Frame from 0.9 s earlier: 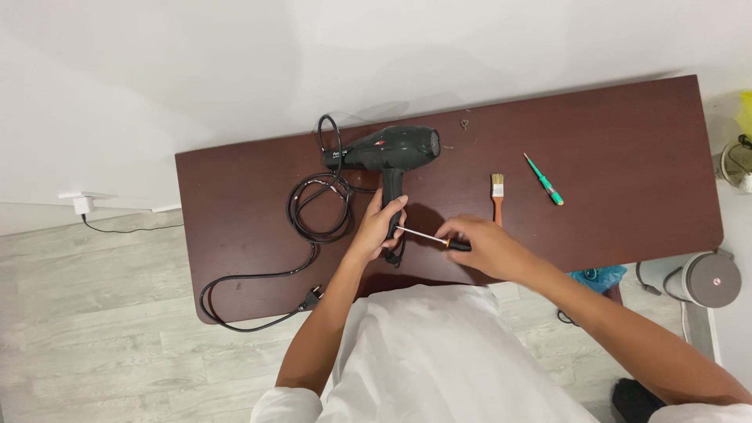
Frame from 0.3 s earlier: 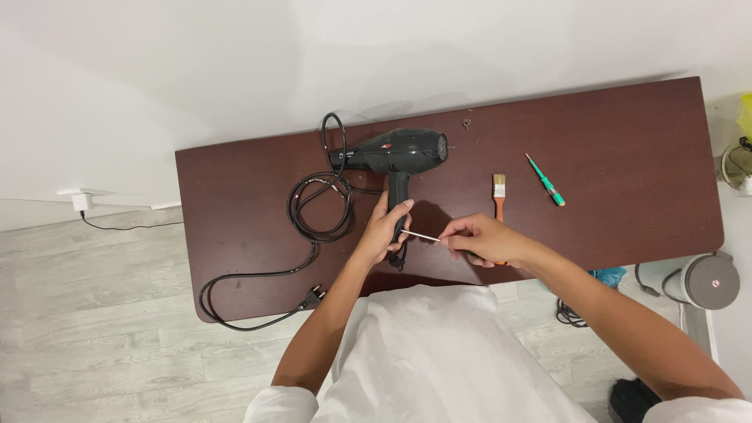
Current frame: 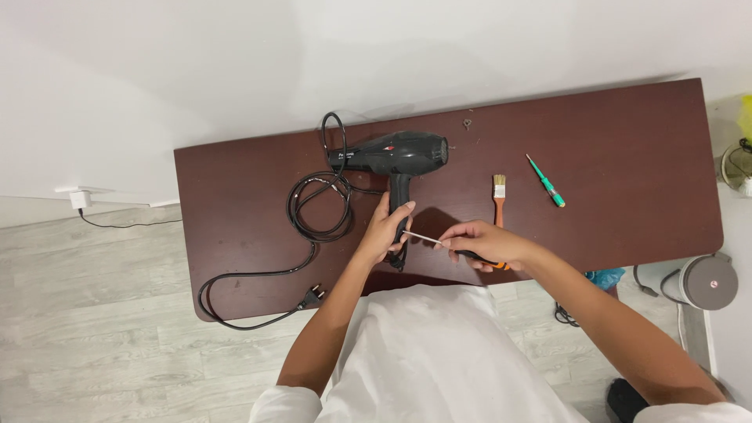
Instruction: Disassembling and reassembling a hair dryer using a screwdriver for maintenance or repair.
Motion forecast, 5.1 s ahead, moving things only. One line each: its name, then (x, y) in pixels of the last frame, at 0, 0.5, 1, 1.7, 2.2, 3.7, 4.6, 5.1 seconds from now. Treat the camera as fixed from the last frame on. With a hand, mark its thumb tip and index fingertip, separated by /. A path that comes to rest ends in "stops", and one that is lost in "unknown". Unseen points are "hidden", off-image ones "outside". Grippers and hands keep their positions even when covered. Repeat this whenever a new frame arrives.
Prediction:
black and orange screwdriver: (458, 250) (524, 199) (520, 196) (517, 202) stops
black hair dryer power cord: (320, 211) (320, 211) (320, 211) (320, 211) (318, 217) (351, 202) (345, 216) (338, 216)
left hand: (413, 204)/(407, 204) (424, 194)/(416, 198) (435, 186)/(420, 193) (427, 191)/(406, 194) (295, 218)/(282, 213) (316, 208)/(302, 194) (362, 295)/(362, 288) (289, 265)/(305, 255)
right hand: (444, 242)/(439, 248) (521, 195)/(525, 189) (517, 194)/(520, 186) (435, 185)/(446, 173) (412, 194)/(425, 182) (407, 239)/(402, 257) (420, 187)/(413, 181) (410, 208)/(414, 192)

